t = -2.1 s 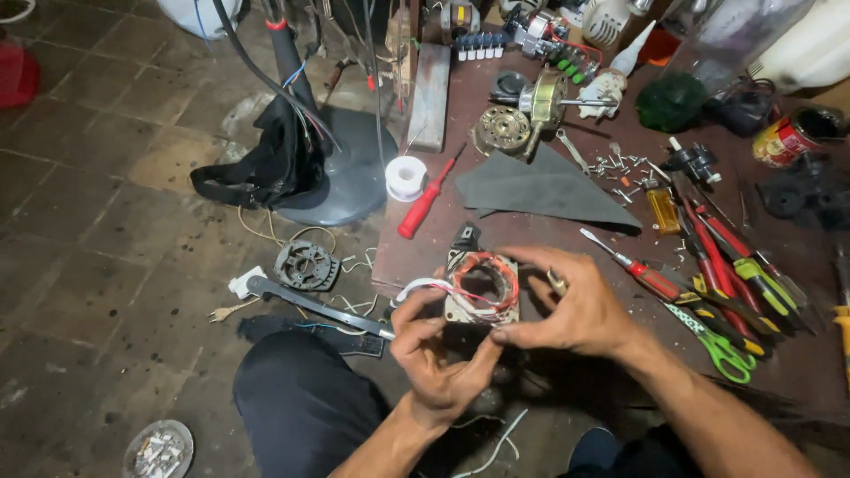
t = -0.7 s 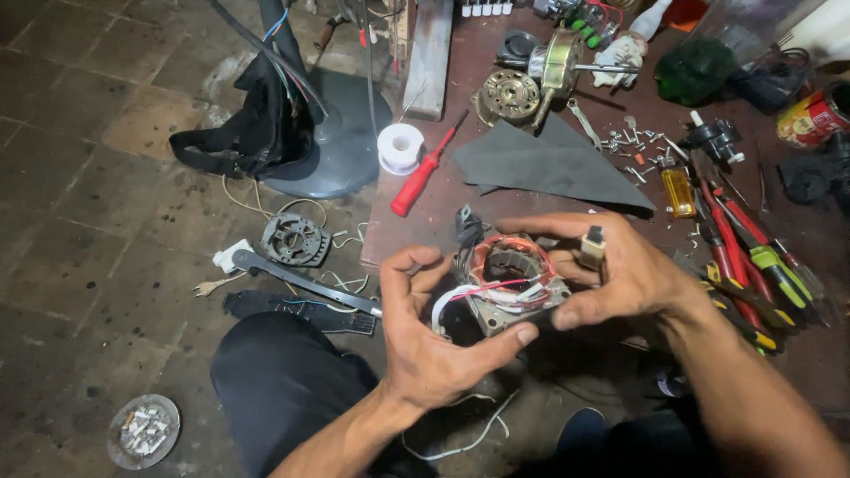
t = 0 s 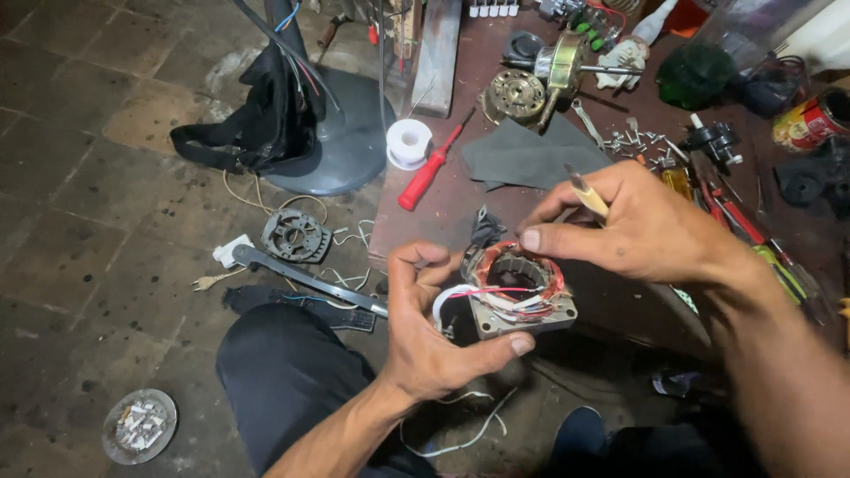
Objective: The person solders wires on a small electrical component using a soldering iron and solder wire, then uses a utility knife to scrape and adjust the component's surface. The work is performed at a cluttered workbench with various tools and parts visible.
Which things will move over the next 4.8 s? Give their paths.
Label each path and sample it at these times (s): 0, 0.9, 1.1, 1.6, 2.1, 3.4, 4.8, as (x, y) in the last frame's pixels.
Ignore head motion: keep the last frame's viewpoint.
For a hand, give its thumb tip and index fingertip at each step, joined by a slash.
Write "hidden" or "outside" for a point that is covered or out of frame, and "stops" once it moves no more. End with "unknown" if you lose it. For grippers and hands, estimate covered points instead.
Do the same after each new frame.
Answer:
motor stator with copper windings: (518, 287) (514, 299) (513, 311) (512, 316) (506, 320) (505, 326) (483, 322)
yellow utility knife: (592, 200) (581, 227) (617, 237) (639, 230) (632, 223) (640, 204) (550, 245)
left hand: (521, 342)/(446, 259) (512, 360)/(441, 267) (507, 370)/(448, 272) (498, 370)/(458, 268) (486, 368)/(455, 266) (484, 373)/(450, 269) (504, 362)/(411, 294)
right hand: (530, 244)/(522, 244) (576, 195)/(530, 227) (563, 259)/(553, 246) (552, 277)/(548, 258) (541, 279)/(537, 261) (544, 281)/(534, 275) (499, 283)/(498, 285)

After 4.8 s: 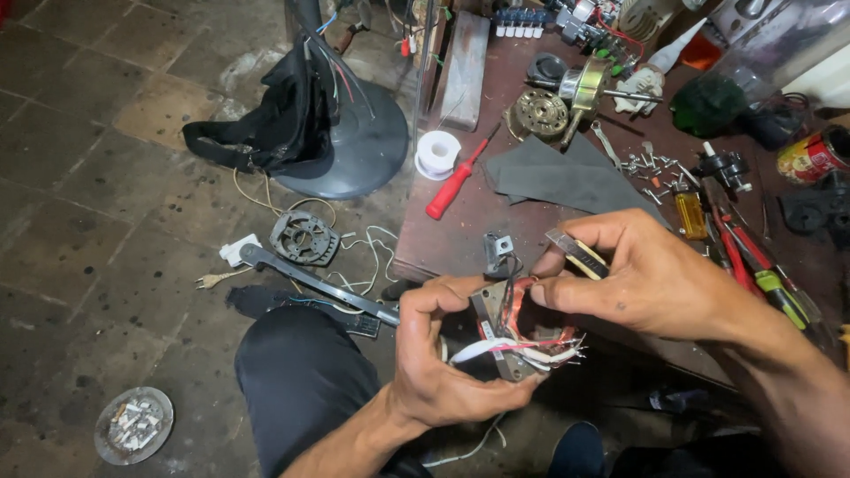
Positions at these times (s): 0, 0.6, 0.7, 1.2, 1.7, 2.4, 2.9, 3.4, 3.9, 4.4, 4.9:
yellow utility knife: (586, 260) (574, 266) (577, 277) (576, 297) (559, 288) (607, 281) (607, 274) (606, 266) (581, 271) (595, 251) (608, 282)
left hand: (544, 372)/(460, 302) (529, 375)/(454, 291) (530, 375)/(455, 293) (542, 373)/(462, 303) (542, 373)/(461, 302) (523, 383)/(458, 293) (523, 384)/(456, 295) (523, 379)/(461, 291) stops
right hand: (534, 295)/(532, 297) (589, 271)/(535, 269) (596, 297)/(533, 258) (576, 322)/(547, 289) (571, 310)/(553, 283) (574, 290)/(553, 273) (567, 286)/(541, 272) (569, 275)/(547, 260) (534, 296)/(520, 284) (535, 277)/(539, 287) (569, 293)/(524, 275)

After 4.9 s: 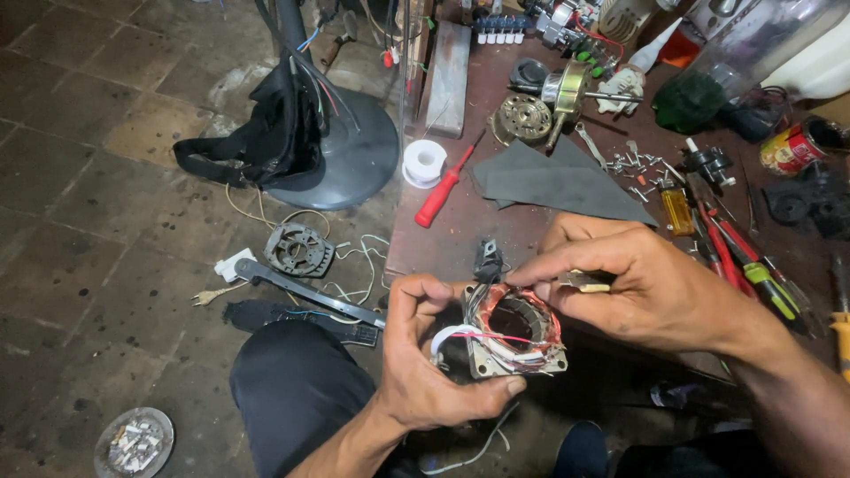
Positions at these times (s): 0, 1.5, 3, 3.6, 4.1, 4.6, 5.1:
yellow utility knife: (590, 284) (583, 264) (567, 266) (574, 265) (581, 264) (579, 265) (574, 266)
left hand: (515, 383)/(446, 300) (506, 376)/(441, 294) (530, 372)/(440, 313) (513, 375)/(437, 302) (508, 370)/(443, 295) (520, 372)/(448, 298) (528, 378)/(454, 307)
right hand: (553, 296)/(508, 280) (532, 284)/(501, 289) (528, 299)/(506, 287) (527, 303)/(498, 289) (530, 294)/(500, 287) stops

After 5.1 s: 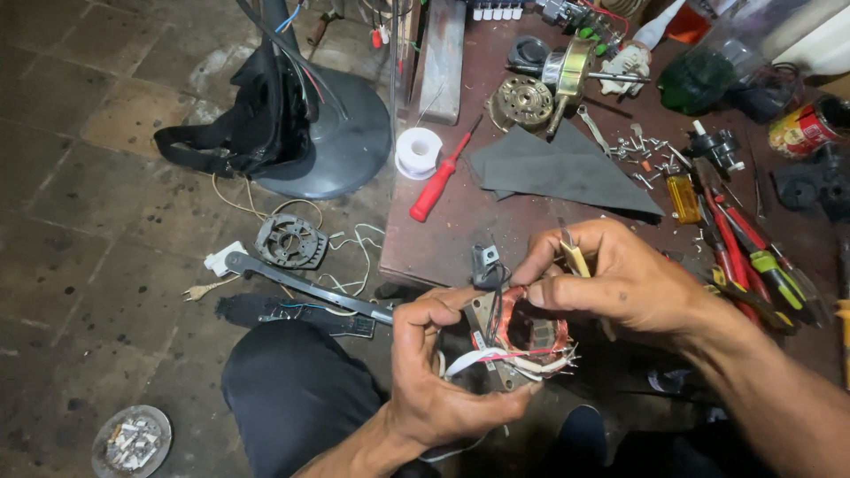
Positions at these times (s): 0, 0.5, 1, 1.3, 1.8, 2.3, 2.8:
motor stator with copper windings: (519, 335) (523, 337) (491, 271) (489, 253) stops
yellow utility knife: (580, 266) (601, 282) (590, 263) (579, 264) (601, 240) (632, 257) (653, 268)
left hand: (533, 387)/(453, 316) (537, 381)/(458, 316) (517, 319)/(438, 270) (510, 288)/(445, 235) (522, 287)/(455, 240) (514, 292)/(450, 253) (511, 301)/(441, 248)
right hand: (532, 296)/(520, 292) (542, 303)/(519, 280) (581, 280)/(585, 255) (571, 273)/(562, 239) (590, 254)/(601, 215) (640, 271)/(655, 233) (695, 294)/(707, 261)

